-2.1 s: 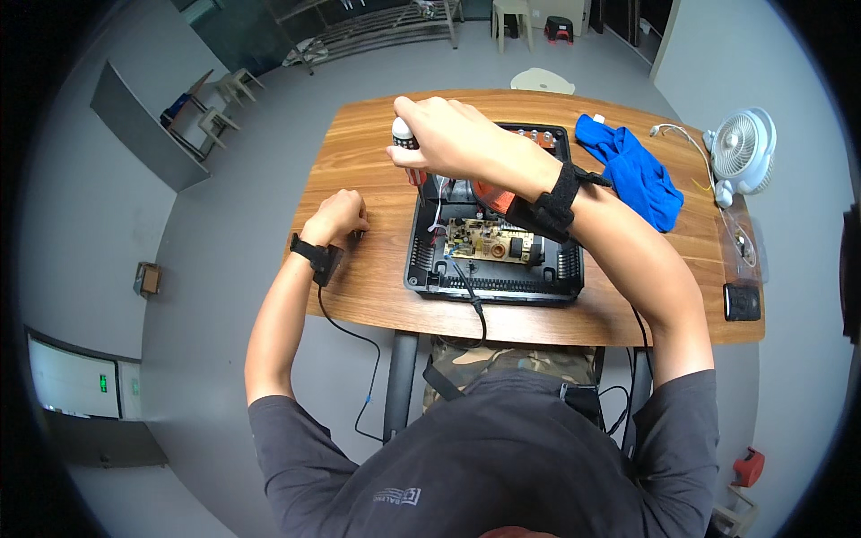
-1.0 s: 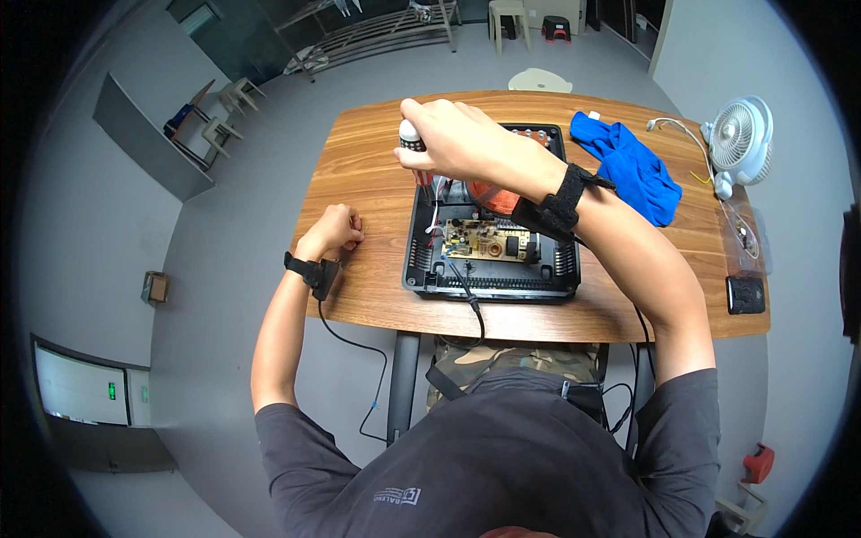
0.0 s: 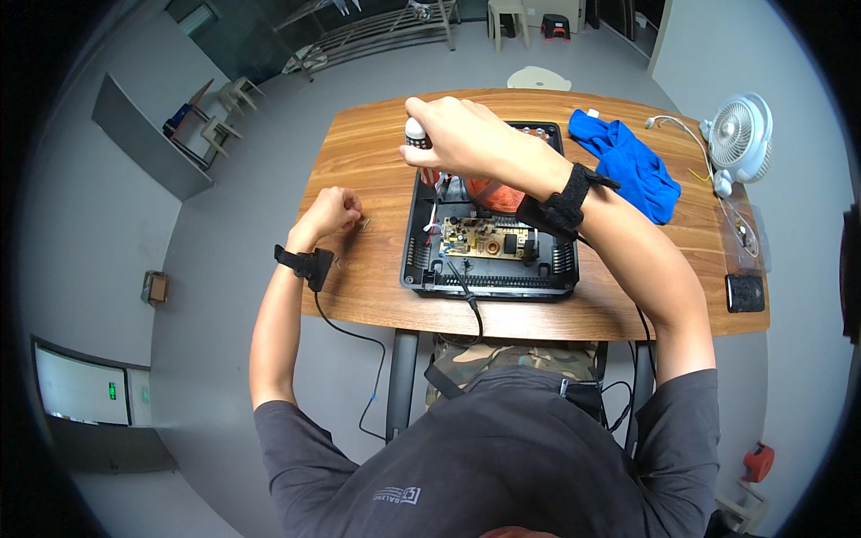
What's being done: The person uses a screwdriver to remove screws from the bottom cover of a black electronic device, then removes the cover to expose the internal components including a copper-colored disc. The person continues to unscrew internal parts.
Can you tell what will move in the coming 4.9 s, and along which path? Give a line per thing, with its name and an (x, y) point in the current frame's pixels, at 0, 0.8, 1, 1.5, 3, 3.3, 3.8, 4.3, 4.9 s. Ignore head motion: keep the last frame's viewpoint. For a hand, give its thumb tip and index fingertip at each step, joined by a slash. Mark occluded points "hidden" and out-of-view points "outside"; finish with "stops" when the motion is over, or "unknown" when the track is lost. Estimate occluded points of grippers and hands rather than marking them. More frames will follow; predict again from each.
red and white electric screwdriver: (424, 159) (418, 174) (420, 180) (425, 199) stops
left hand: (357, 214)/(356, 213) (425, 205)/(431, 192) (430, 206)/(435, 195) (432, 227)/(436, 216) (441, 232)/(437, 225) (445, 231)/(430, 220) stops
right hand: (402, 150)/(426, 127) (396, 171)/(416, 147) (407, 178)/(419, 155) (409, 196)/(422, 172) (414, 206)/(420, 175) (420, 208)/(418, 177) (413, 208)/(422, 179) stops

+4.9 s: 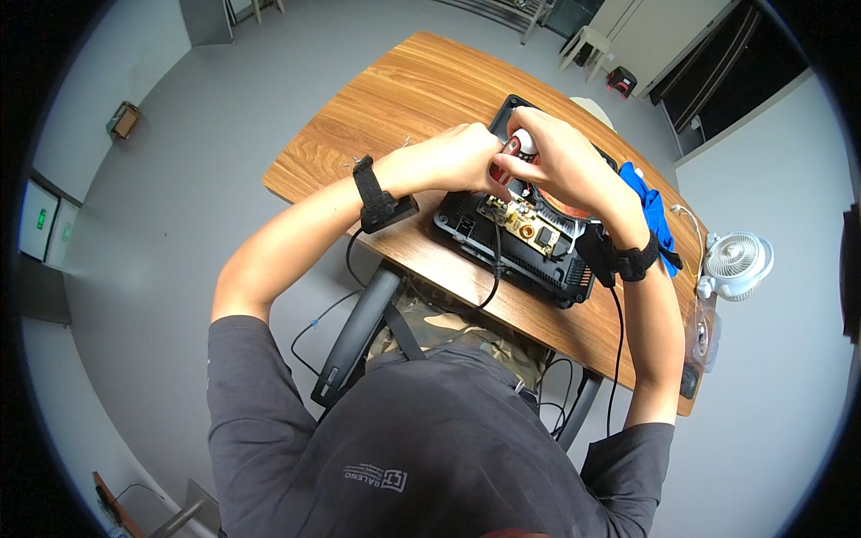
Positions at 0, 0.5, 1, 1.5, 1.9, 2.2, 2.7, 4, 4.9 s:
left hand: (502, 196)/(491, 176) (502, 198)/(491, 176) (500, 188)/(491, 171) (504, 186)/(500, 169) (494, 187)/(490, 163) (488, 184)/(485, 171) (480, 176)/(479, 163) (489, 187)/(493, 166) (492, 190)/(486, 172)
right hand: (499, 160)/(519, 140) (499, 161)/(519, 141) (502, 169)/(514, 142) (507, 150)/(520, 138) (493, 151)/(512, 140) (483, 153)/(509, 152) (489, 170)/(497, 143) (502, 162)/(514, 129) (495, 145)/(517, 133)

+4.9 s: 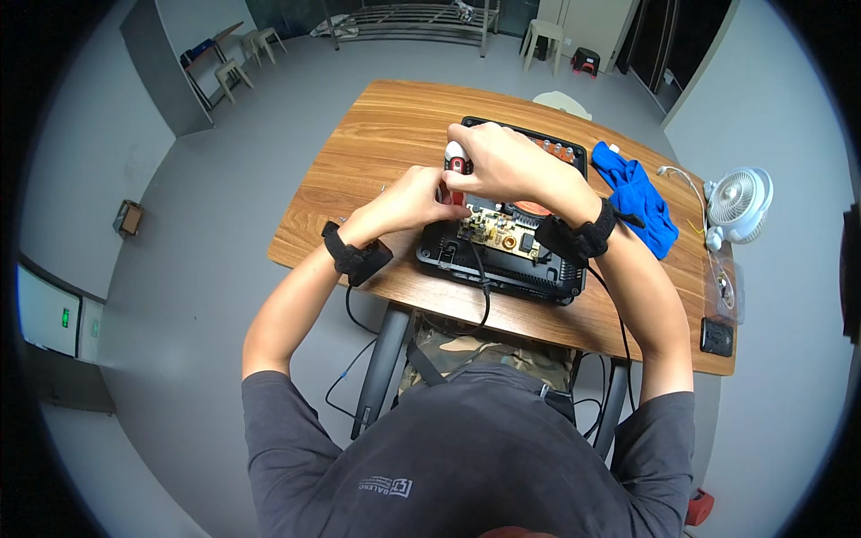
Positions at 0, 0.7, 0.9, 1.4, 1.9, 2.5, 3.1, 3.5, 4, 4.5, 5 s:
red and white electric screwdriver: (456, 179) (454, 146) (465, 143) (552, 142) (610, 163) (627, 233) (607, 236) (614, 227) stops
left hand: (464, 215)/(455, 200) (428, 214)/(423, 210) (390, 189)/(385, 186) (366, 200)/(362, 194) (368, 203)/(364, 194) (370, 207)/(363, 195) (410, 192)/(408, 183) (447, 205)/(449, 199) (455, 213)/(453, 207) stops
right hand: (448, 175)/(467, 156) (438, 134)/(462, 118) (448, 129)/(466, 112) (541, 130)/(563, 127) (605, 149)/(618, 145) (620, 208)/(628, 219) (599, 214)/(609, 220) (574, 188)/(583, 182) (481, 230)/(477, 224) (476, 228)/(492, 227) (473, 225)/(496, 227)

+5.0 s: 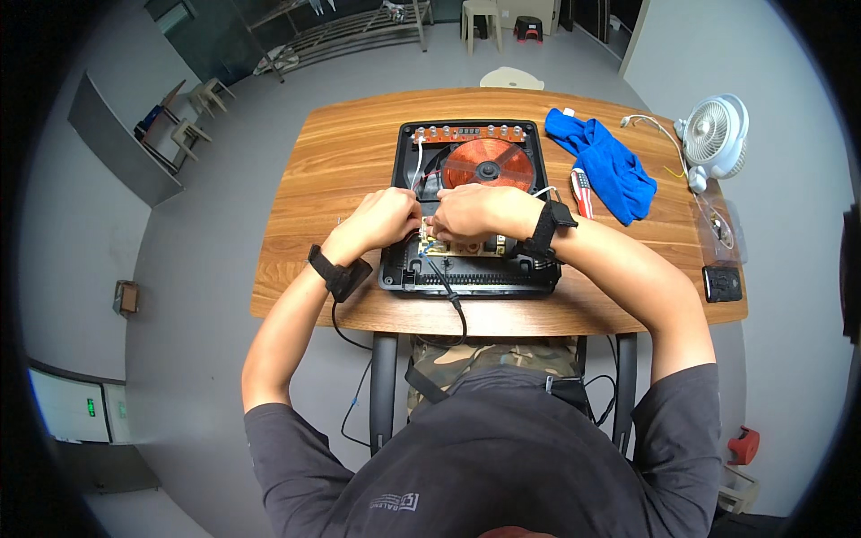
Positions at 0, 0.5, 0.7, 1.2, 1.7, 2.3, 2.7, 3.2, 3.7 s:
left hand: (415, 223)/(412, 219) (415, 223)/(412, 219) (415, 222)/(413, 218) (414, 222)/(413, 219) (397, 177)/(393, 177) (423, 215)/(417, 213) (403, 212)/(402, 208) (402, 235)/(395, 229) (410, 230)/(405, 225)

